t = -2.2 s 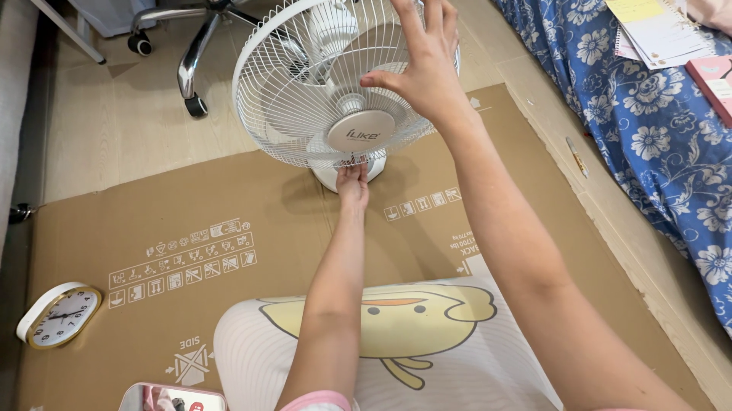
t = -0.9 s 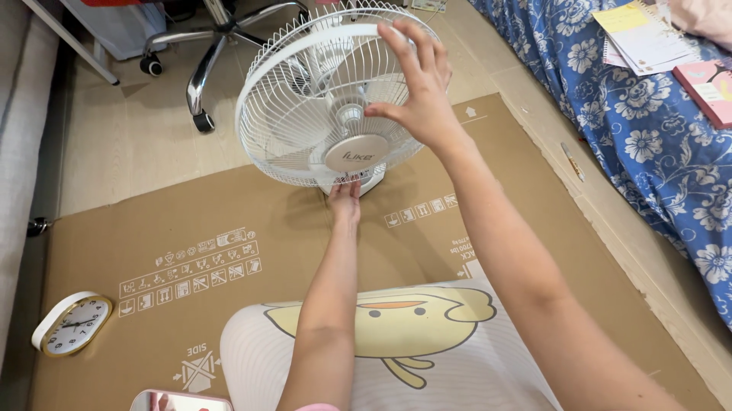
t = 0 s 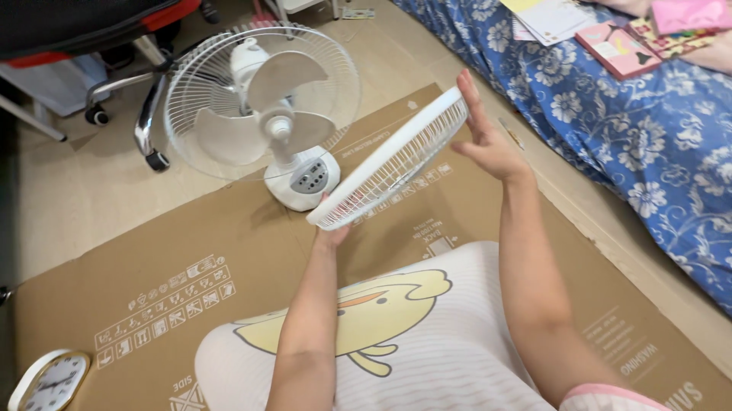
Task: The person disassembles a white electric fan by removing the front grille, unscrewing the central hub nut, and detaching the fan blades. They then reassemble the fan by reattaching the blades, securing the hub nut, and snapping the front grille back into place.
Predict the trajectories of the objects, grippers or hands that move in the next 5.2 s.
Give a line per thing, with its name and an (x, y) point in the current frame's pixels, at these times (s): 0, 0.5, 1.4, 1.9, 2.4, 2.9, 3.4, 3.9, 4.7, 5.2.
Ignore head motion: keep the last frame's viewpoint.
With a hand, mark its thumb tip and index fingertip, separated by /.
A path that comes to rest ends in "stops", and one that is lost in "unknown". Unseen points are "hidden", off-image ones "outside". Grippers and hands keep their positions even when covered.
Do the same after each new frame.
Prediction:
white front fan grille: (391, 160) (451, 163) (444, 179) (432, 196) (433, 196) (434, 197) (436, 189) stops
left hand: (328, 195)/(348, 188) (362, 165)/(381, 159) (385, 188)/(385, 187) (380, 207)/(378, 204) (387, 210)/(381, 207) (374, 198)/(363, 195) (306, 171)/(301, 162) (253, 155)/(245, 144) (258, 129)/(247, 119) (245, 112)/(249, 117)
right hand: (451, 153)/(460, 76) (561, 133)/(549, 111) (510, 187)/(520, 167) (494, 195)/(502, 180) (490, 195)/(506, 177) (480, 172)/(497, 150) (370, 144)/(371, 125) (303, 145)/(302, 133) (272, 124)/(281, 136) (273, 139)/(285, 129)

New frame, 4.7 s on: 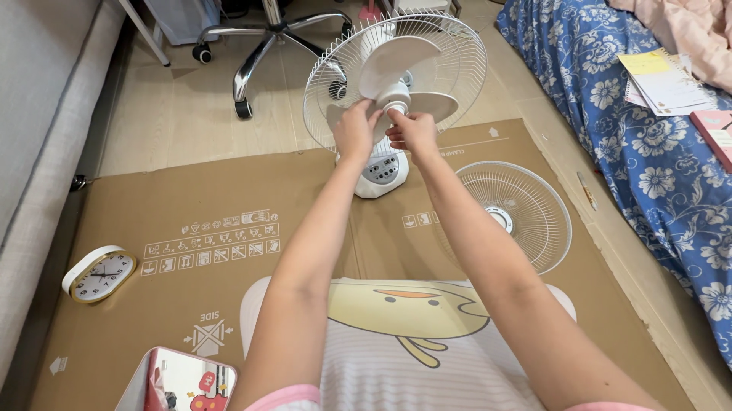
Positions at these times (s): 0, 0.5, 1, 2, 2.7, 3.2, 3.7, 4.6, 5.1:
white blade hub cap nut: (396, 111) (397, 116) (397, 112) (397, 112) (403, 129) (427, 150) (464, 169) (505, 204) (490, 220)
left hand: (379, 112)/(371, 99) (376, 92)/(374, 98) (377, 93)/(375, 98) (377, 95)/(374, 104) (375, 97)/(370, 97) (392, 141)/(394, 140) (448, 164)/(451, 160) (489, 199)/(491, 195) (477, 208)/(480, 215)
right hand: (392, 110)/(392, 124) (390, 125)/(405, 119) (386, 116)/(406, 111) (398, 110)/(403, 113) (405, 139)/(415, 127) (423, 165)/(439, 142) (455, 178)/(474, 160) (510, 210)/(510, 199) (501, 224)/(493, 218)

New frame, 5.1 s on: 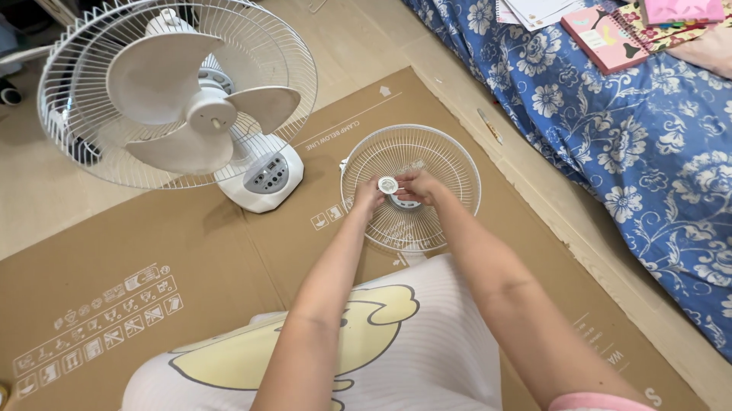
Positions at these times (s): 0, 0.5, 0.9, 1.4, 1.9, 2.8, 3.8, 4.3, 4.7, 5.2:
white blade hub cap nut: (388, 185) (381, 193) (375, 195) stops
white three-blade fan propeller: (212, 115) (212, 115) (212, 115) (212, 115) (212, 115) (201, 108) (205, 113) (204, 116) (207, 123) (257, 126)
left hand: (375, 176)/(382, 180) (369, 179)/(380, 188) (362, 177)/(370, 188) (298, 158)/(308, 156) (195, 162)/(198, 154) (156, 152)/(127, 140) (166, 156)/(134, 144) (173, 161)/(136, 149) (183, 172)/(145, 158) (227, 170)/(193, 154)
right hand: (401, 185)/(393, 180) (390, 193)/(386, 188) (387, 190)/(384, 190) (353, 137)/(352, 132) (288, 127)/(292, 117) (283, 121)/(298, 85) (290, 116)/(299, 101) (289, 122)/(299, 100) (294, 126)/(302, 102) (331, 131)/(345, 110)

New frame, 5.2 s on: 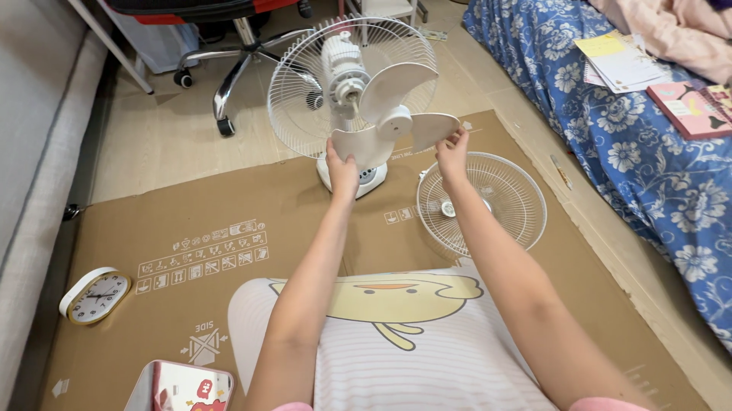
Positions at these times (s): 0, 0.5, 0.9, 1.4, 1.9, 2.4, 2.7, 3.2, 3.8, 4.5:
white three-blade fan propeller: (395, 123) (457, 129) (481, 151) (480, 185) (473, 204) (472, 210) (474, 209) (478, 210) (475, 204) (475, 204)
left hand: (350, 155)/(328, 138) (408, 159)/(390, 140) (434, 176)/(424, 162) (437, 202)/(437, 199) (433, 218)/(433, 218) (435, 222)/(436, 222) (439, 221)/(438, 220) (439, 210)/(438, 211) (378, 152)/(377, 146) (335, 110)/(330, 93)
right hand: (438, 143)/(454, 129) (500, 151)/(520, 142) (527, 173)/(547, 164) (519, 204)/(526, 197) (512, 222)/(518, 219) (507, 223)/(513, 224) (506, 221)/(512, 223) (501, 207)/(503, 206) (410, 143)/(406, 147) (370, 84)/(358, 114)

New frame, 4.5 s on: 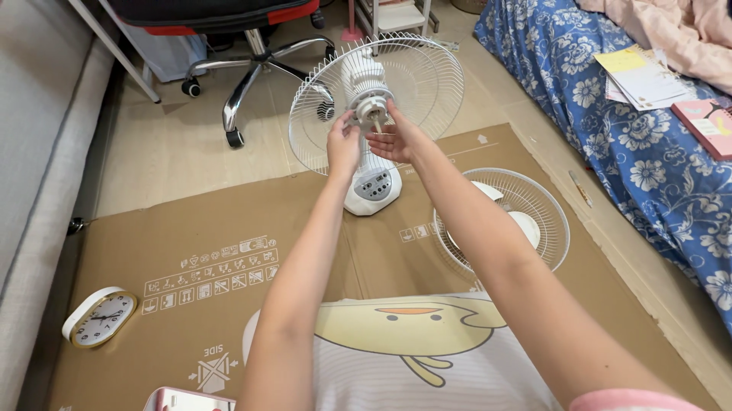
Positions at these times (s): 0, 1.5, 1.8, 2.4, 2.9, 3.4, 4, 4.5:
left hand: (355, 126)/(351, 109) (356, 118)/(367, 99) (351, 118)/(363, 100) stops
right hand: (391, 101)/(377, 130) (374, 102)/(376, 106) (365, 107)/(388, 107) (362, 107)/(391, 101) (362, 113)/(387, 106) (363, 116)/(390, 104) (369, 101)/(389, 112) (388, 99)/(371, 109)

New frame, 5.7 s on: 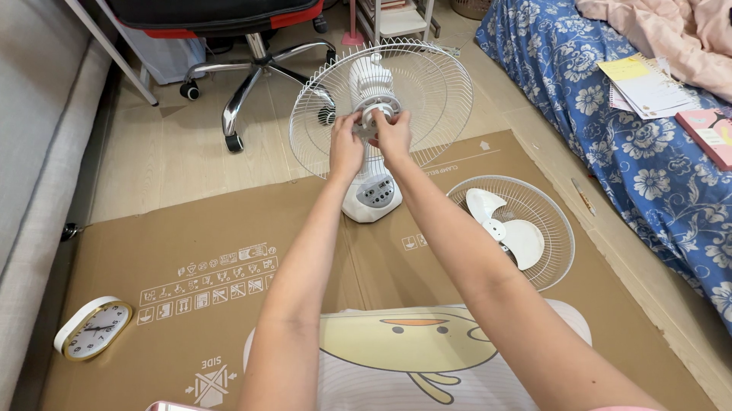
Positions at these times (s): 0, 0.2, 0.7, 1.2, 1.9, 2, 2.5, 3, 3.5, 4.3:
right hand: (374, 111)/(388, 119) (376, 111)/(388, 119) (391, 105)/(393, 117) (386, 111)/(374, 124) (366, 127)/(393, 113) (365, 131)/(392, 111) (370, 140)/(378, 117) (380, 109)/(374, 125) (365, 124)/(388, 121) (384, 113)/(388, 120)

